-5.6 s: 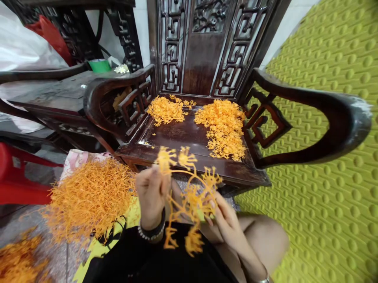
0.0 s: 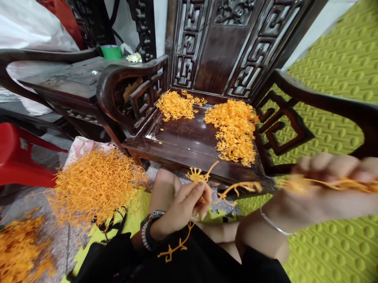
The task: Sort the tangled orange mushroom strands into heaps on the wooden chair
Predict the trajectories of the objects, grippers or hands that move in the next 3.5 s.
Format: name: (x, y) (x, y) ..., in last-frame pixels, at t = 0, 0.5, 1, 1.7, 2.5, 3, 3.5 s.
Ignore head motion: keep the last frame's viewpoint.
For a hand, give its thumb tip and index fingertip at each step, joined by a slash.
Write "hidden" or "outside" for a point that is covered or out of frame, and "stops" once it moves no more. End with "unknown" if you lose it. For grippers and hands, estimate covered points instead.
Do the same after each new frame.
branched orange sprig: (201, 197) (204, 230) (139, 196) (93, 146) (224, 211) (246, 220) (235, 189)
left hand: (202, 182)/(207, 201) (213, 211)/(201, 232) (130, 179)/(125, 200) (84, 148)/(84, 152) (227, 208)/(222, 206) (259, 224)/(254, 213) (237, 174)/(239, 167)
right hand: outside/(326, 171) (215, 203)/(230, 215) unknown

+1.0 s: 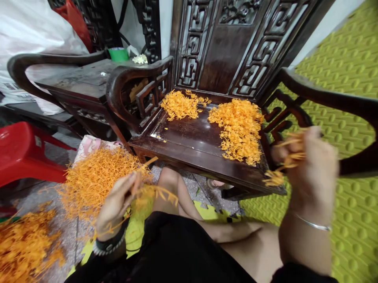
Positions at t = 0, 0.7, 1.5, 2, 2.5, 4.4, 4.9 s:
branched orange sprig: (146, 189) (103, 142) (228, 205) (251, 214) (240, 185) (173, 197) hidden
left hand: (138, 173)/(134, 192) (95, 144)/(95, 147) (232, 202)/(226, 201) (264, 219)/(259, 208) (242, 170)/(245, 164) (162, 170)/(158, 183) (85, 172)/(81, 175)

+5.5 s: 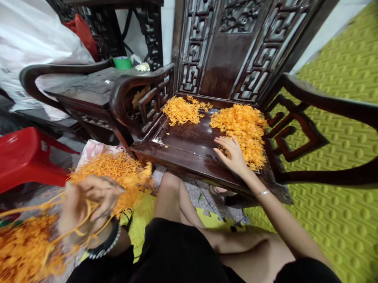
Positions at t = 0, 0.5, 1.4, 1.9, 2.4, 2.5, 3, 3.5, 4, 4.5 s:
branched orange sprig: (83, 214) (183, 206) (281, 214) (268, 212) outside outside (355, 275) (333, 281) (345, 273) (303, 273)
left hand: (79, 178)/(109, 184) (168, 153)/(196, 163) (237, 206)/(241, 209) (245, 210)/(240, 217) (189, 167)/(190, 194) (195, 145)/(190, 172) (258, 150)/(252, 139) (271, 159)/(245, 172) (261, 150)/(256, 139) (255, 181)/(259, 179)
right hand: (216, 150)/(213, 143) (190, 223)/(184, 204) (258, 204)/(238, 208) (243, 206)/(249, 234) (288, 263)/outside (322, 273)/outside (339, 250)/(306, 261) (305, 249)/(287, 278) (335, 247)/(291, 243) (281, 236)/(257, 243)

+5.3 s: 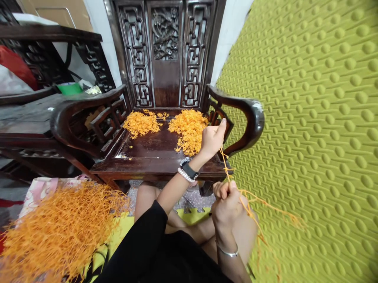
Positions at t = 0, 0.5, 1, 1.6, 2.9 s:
branched orange sprig: (237, 193) (251, 197) (229, 196) (231, 192) (177, 204)
left hand: (229, 119)/(219, 141) (201, 117)/(196, 124) (194, 139)/(206, 144) (212, 117)/(215, 141) (161, 212)/(167, 211)
right hand: (234, 178)/(223, 197) (251, 189)/(230, 204) (223, 182)/(206, 185) (225, 178)/(217, 199) (148, 220)/(150, 229)

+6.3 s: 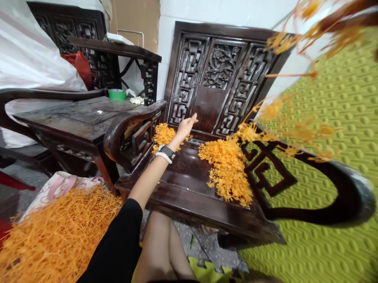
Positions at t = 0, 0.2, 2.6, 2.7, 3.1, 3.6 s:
bushy orange sprig cluster: hidden hidden (215, 276) outside outside outside
left hand: (197, 115)/(198, 122) (270, 117)/(281, 129) (248, 256)/(233, 246) unknown

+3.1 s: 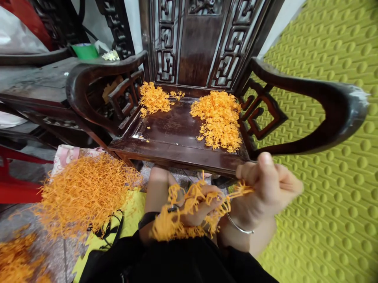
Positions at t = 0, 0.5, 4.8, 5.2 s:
bushy orange sprig cluster: (189, 208) (183, 201) (153, 205) (146, 192)
left hand: (226, 195)/(218, 208) (216, 185)/(211, 194) unknown
right hand: (262, 153)/(266, 192) (245, 142)/(231, 173) (225, 187)/(216, 203) (236, 129)/(236, 138)

